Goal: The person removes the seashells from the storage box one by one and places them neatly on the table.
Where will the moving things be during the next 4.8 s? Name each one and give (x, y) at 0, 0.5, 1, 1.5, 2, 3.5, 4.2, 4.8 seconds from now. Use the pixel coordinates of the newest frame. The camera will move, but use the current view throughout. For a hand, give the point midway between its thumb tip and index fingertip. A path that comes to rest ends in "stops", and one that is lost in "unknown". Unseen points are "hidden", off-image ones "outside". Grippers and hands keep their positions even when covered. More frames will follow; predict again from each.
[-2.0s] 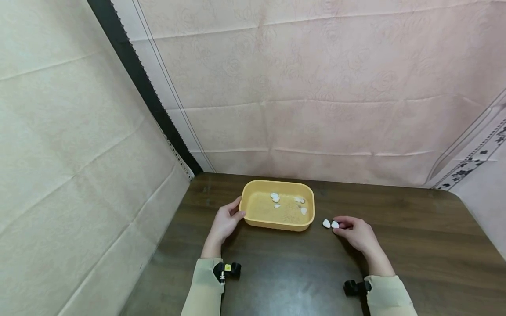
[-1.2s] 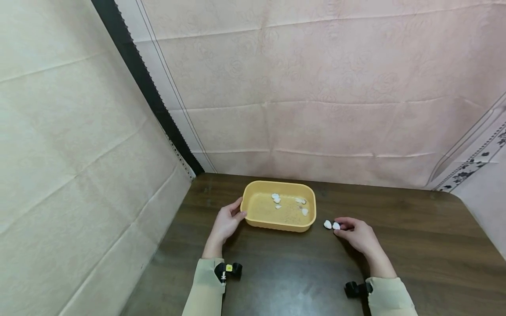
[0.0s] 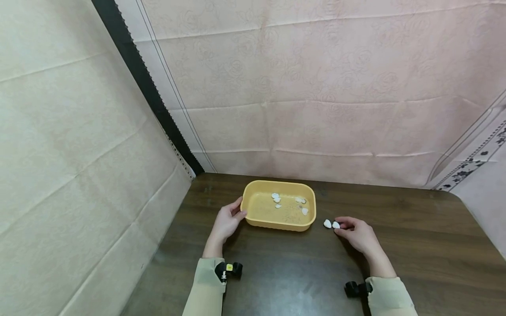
right hand: (334, 226) (335, 226) (337, 218) (315, 201) (282, 202) (275, 200) (276, 200) (276, 194)

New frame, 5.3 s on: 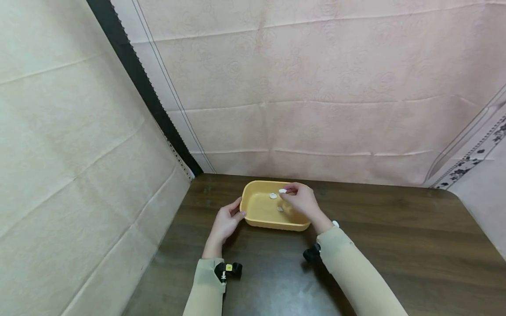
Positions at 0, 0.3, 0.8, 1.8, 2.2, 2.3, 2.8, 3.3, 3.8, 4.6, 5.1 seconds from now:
white rounded seashell: (282, 190) (291, 189) (306, 195) (345, 224) stops
right hand: (281, 192) (289, 191) (303, 197) (341, 223) (342, 226) (341, 227) (340, 225) (340, 226) (340, 226) (342, 225) (340, 217)

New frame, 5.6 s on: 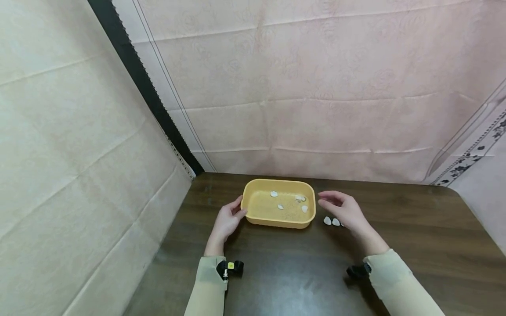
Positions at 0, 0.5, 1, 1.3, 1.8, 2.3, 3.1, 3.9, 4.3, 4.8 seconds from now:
right hand: (317, 199) (294, 194) (277, 197) (273, 195) (270, 193) (270, 195) (269, 199) stops

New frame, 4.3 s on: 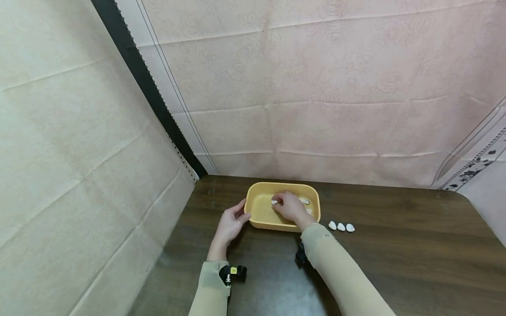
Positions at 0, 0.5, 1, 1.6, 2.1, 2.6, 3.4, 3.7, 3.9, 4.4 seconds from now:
white triangular seashell: (274, 202) (275, 203) (275, 199) (280, 193) (299, 195) (329, 204) (355, 225) (362, 226) stops
right hand: (271, 203) (271, 204) (271, 200) (276, 194) (294, 196) (324, 203) (349, 224) (356, 227) stops

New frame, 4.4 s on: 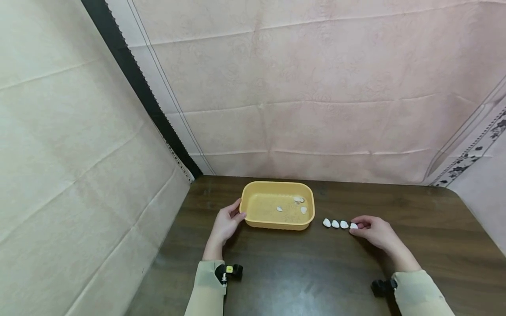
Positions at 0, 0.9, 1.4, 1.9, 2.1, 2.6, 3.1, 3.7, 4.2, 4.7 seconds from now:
right hand: (350, 227) (349, 226) (349, 226) (350, 226) (350, 226) (352, 226) (352, 221) (327, 213) (304, 207) (285, 201)

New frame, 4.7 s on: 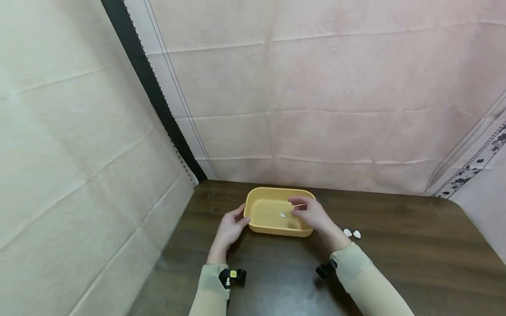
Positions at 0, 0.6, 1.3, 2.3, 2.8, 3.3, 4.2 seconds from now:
right hand: (289, 206) (286, 206) (285, 210) (283, 219) (281, 219) (279, 217) (276, 211)

